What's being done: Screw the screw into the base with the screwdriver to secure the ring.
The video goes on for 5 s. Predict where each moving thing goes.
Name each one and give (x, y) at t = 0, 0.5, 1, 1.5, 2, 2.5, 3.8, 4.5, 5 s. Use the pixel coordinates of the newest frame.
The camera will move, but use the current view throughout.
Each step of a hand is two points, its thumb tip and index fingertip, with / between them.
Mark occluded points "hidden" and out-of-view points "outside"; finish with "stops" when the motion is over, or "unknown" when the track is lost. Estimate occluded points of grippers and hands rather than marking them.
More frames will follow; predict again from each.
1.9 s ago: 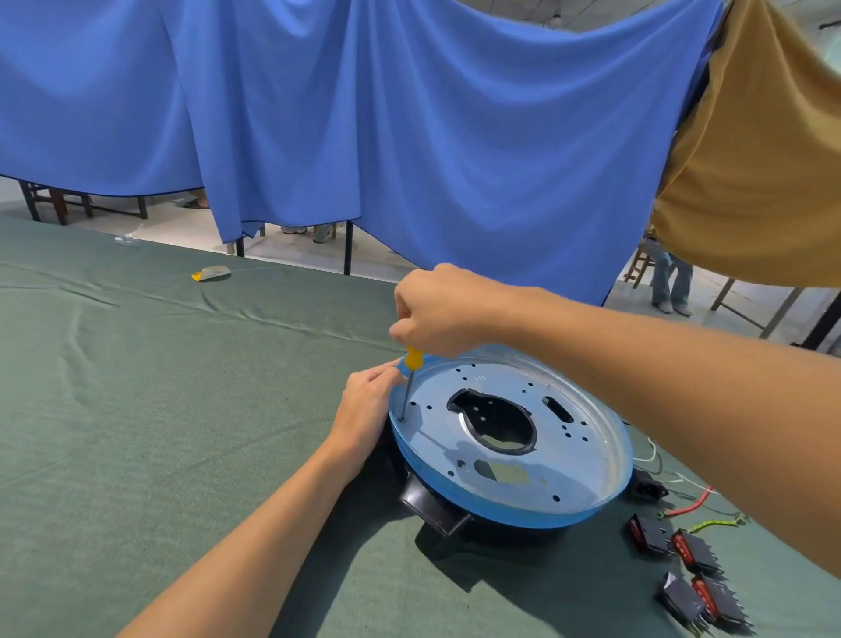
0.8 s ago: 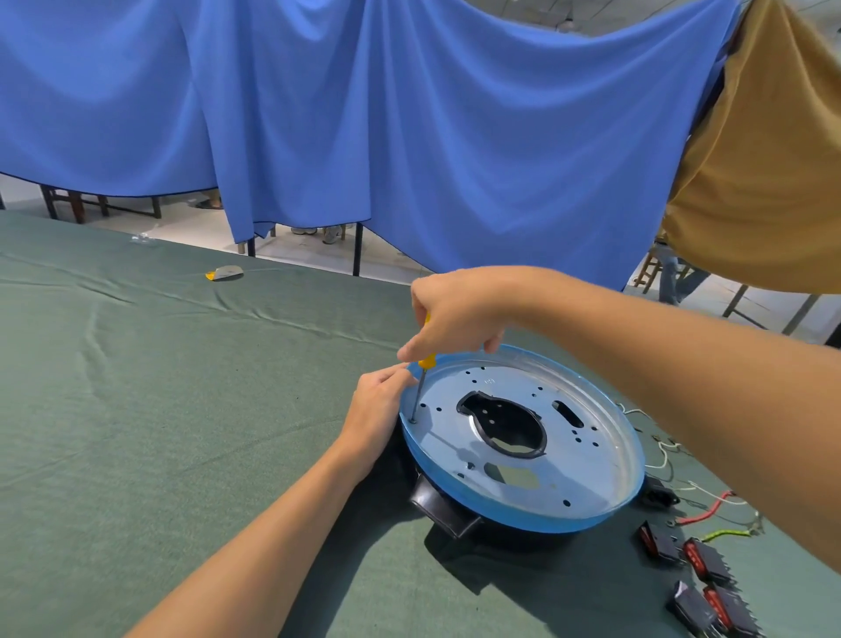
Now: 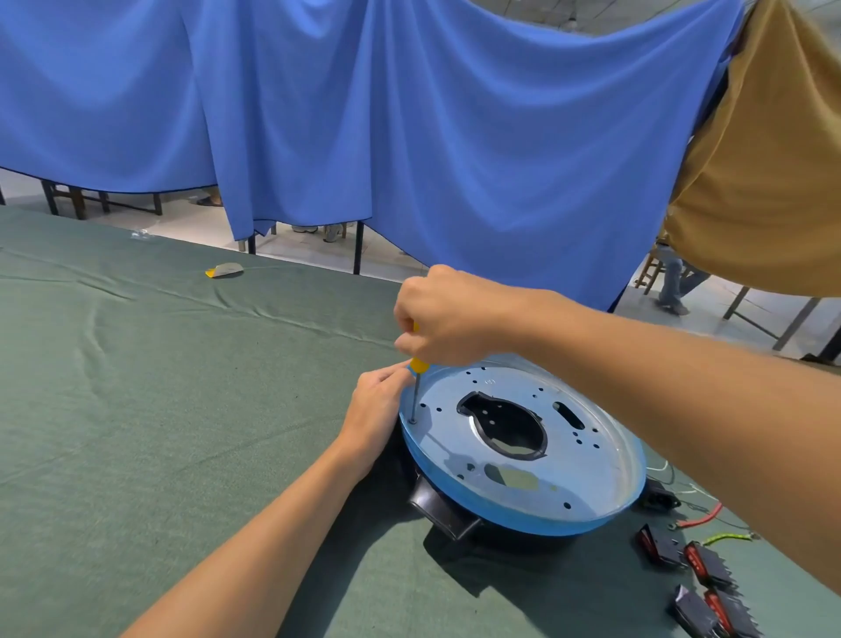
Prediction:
yellow-handled screwdriver: (419, 366) (430, 365) (419, 366) (427, 366) (424, 358) (426, 362) (429, 356) (438, 366) (421, 356)
left hand: (414, 375)/(421, 395) (418, 377)/(430, 391) (416, 377)/(420, 388) (408, 378)/(428, 364) (429, 387)/(422, 386) (422, 380)/(424, 393) (430, 384)/(426, 386) (430, 381)/(439, 395) (428, 383)/(431, 392)
right hand: (407, 332)/(432, 336) (446, 347)/(453, 355) (411, 344)/(433, 344) (430, 340)/(448, 363) (426, 335)/(446, 360) (410, 356)/(437, 342) (411, 322)/(446, 341) (443, 324)/(440, 327) (396, 318)/(434, 314)

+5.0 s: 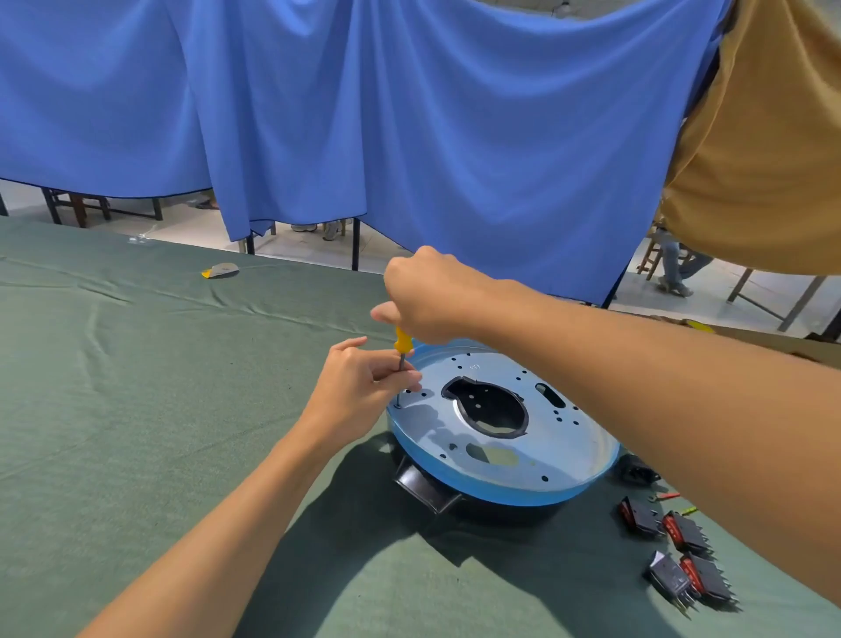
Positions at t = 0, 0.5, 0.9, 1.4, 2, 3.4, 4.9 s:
yellow-handled screwdriver: (403, 343) (406, 341) (404, 341) (405, 344) (403, 345) (408, 344) (473, 342)
blue round base with black ring: (502, 426) (502, 426) (502, 426) (502, 426) (502, 426) (502, 426) (483, 422)
left hand: (413, 369)/(417, 378) (404, 364)/(414, 378) (406, 368)/(409, 375) (407, 366)/(413, 379) (407, 368)/(409, 378) (407, 370)/(411, 368) (399, 402)/(392, 410)
right hand: (377, 307)/(412, 301) (396, 313)/(406, 313) (389, 311)/(410, 306) (391, 322)/(408, 321) (379, 322)/(416, 317) (384, 314)/(420, 316) (483, 340)/(474, 345)

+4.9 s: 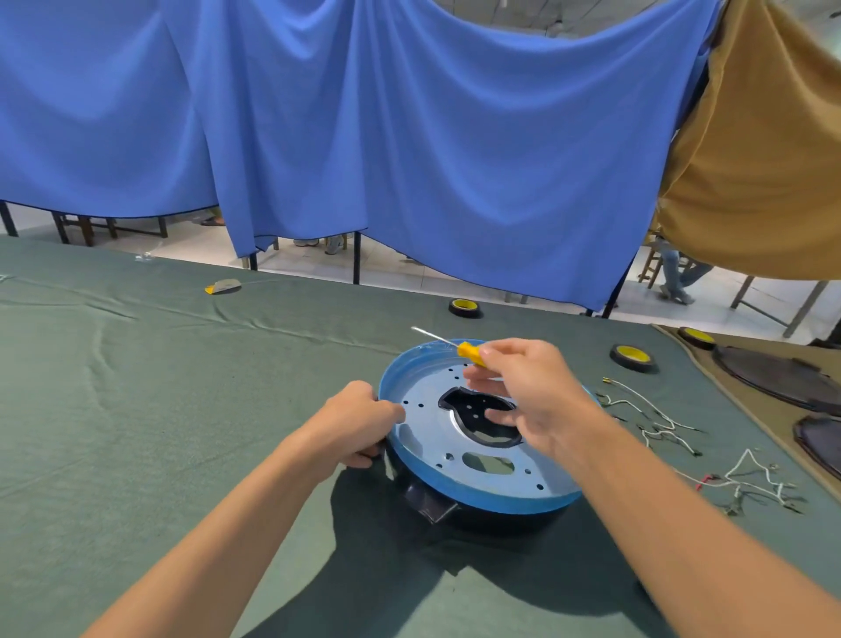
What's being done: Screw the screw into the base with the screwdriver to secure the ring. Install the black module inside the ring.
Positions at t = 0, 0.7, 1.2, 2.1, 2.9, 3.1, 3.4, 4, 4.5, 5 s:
yellow-handled screwdriver: (468, 353) (458, 351) (550, 354) (657, 426) (594, 465) (594, 463) (593, 462) hidden hidden (597, 524)
blue round base with black ring: (480, 431) (493, 424) (490, 419) (480, 344) (447, 423) (442, 424) (446, 427) (434, 421) (437, 412) (436, 409)
left hand: (396, 413)/(390, 421) (397, 418)/(401, 419) (392, 402)/(402, 400) (408, 362)/(450, 309) (449, 470)/(472, 436) (446, 505)/(454, 448) (438, 458)/(428, 414) (423, 414)/(398, 398) (364, 384)/(364, 364) (367, 369)/(374, 349)
right hand: (478, 350)/(468, 355) (467, 345)/(457, 348) (561, 349)/(542, 351) (654, 423)/(650, 431) (579, 494)/(587, 500) (582, 493)/(601, 504) (583, 480)/(602, 492) (524, 378)/(544, 375) (513, 393)/(519, 397) (505, 387)/(502, 384)

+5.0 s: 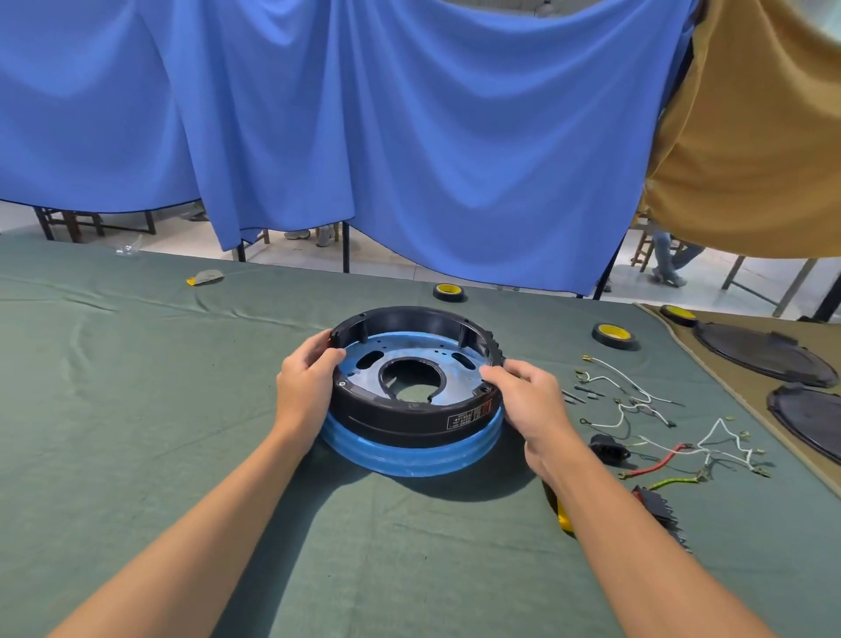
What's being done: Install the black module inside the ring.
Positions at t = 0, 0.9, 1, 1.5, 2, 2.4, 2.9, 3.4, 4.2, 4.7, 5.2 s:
long metal screw: hidden hidden hidden hidden hidden hidden hidden hidden (547, 399) (519, 363) (510, 383)
small metal nut: (545, 407) (545, 407) (545, 407) (545, 407) (517, 385) (489, 364) (477, 377) (477, 383) hidden hidden hidden
left hand: (343, 352)/(349, 331) (448, 372)/(440, 364) (483, 406)/(462, 397) (474, 393)/(455, 384) (474, 377)/(449, 371) (474, 379)/(446, 388) (474, 382)/(449, 390) (474, 381)/(450, 389) (475, 389)/(466, 380) (476, 430)/(460, 386) (456, 458)/(472, 377)
right hand: (480, 365)/(477, 363) (478, 371)/(480, 367) (474, 375)/(478, 374) (550, 397)/(540, 390) (548, 404)/(538, 400) (486, 358)/(480, 358) (477, 370)/(473, 369) (503, 369)/(475, 375) (549, 399)/(543, 396) (520, 377)/(504, 369) (508, 401)/(499, 381)

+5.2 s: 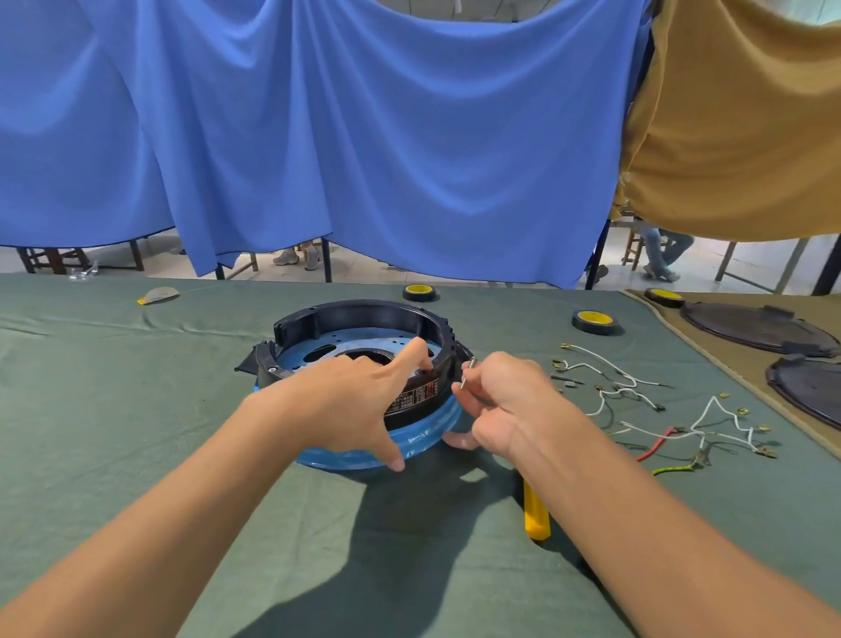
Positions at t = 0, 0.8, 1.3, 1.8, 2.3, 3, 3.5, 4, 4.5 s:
blue round base with black ring: (360, 381) (356, 372) (362, 359) (368, 328) (371, 339) (369, 354) (369, 351) (369, 354) (369, 338)
long metal screw: (468, 372) (465, 373) (484, 352) (495, 313) (483, 347) (484, 362) (478, 356) (479, 356) (484, 322)
left hand: (408, 463)/(422, 368) (427, 441)/(421, 341) (404, 417)/(403, 332) (454, 371)/(404, 297) (450, 351)/(420, 303) (444, 338)/(426, 303) (413, 308)/(408, 292) (424, 322)/(416, 308) (442, 388)/(398, 297)
right hand: (466, 393)/(455, 371) (467, 389)/(460, 370) (477, 360)/(474, 342) (480, 323)/(480, 305) (475, 364)/(469, 344) (473, 382)/(463, 359) (469, 379)/(460, 355) (469, 379)/(463, 357) (471, 344)/(465, 327)

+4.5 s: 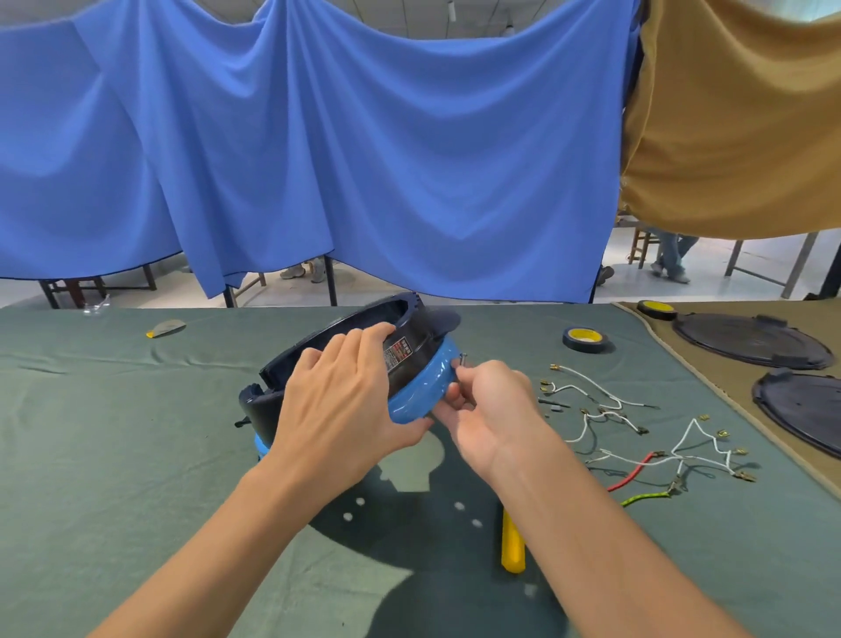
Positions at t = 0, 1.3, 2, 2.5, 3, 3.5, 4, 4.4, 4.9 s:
blue round base with black ring: (353, 381) (384, 413) (392, 434) (395, 435) (394, 439) (400, 438) stops
long metal screw: (463, 360) (332, 262) (329, 337) (310, 366) (309, 367) (306, 379) stops
left hand: (423, 427)/(380, 341) (307, 294)/(323, 337) (303, 358)/(325, 396) (301, 361)/(325, 398) (301, 360)/(327, 399) (307, 373)/(319, 402) (304, 367)/(318, 405) (292, 357)/(315, 400) (293, 359)/(322, 398)
right hand: (451, 381)/(444, 366) (340, 273)/(323, 268) (325, 339)/(327, 337) (307, 365)/(310, 363) (302, 370)/(309, 364) (308, 369)/(304, 376) (321, 362)/(308, 376) (317, 364)/(307, 379) (302, 370)/(303, 374)

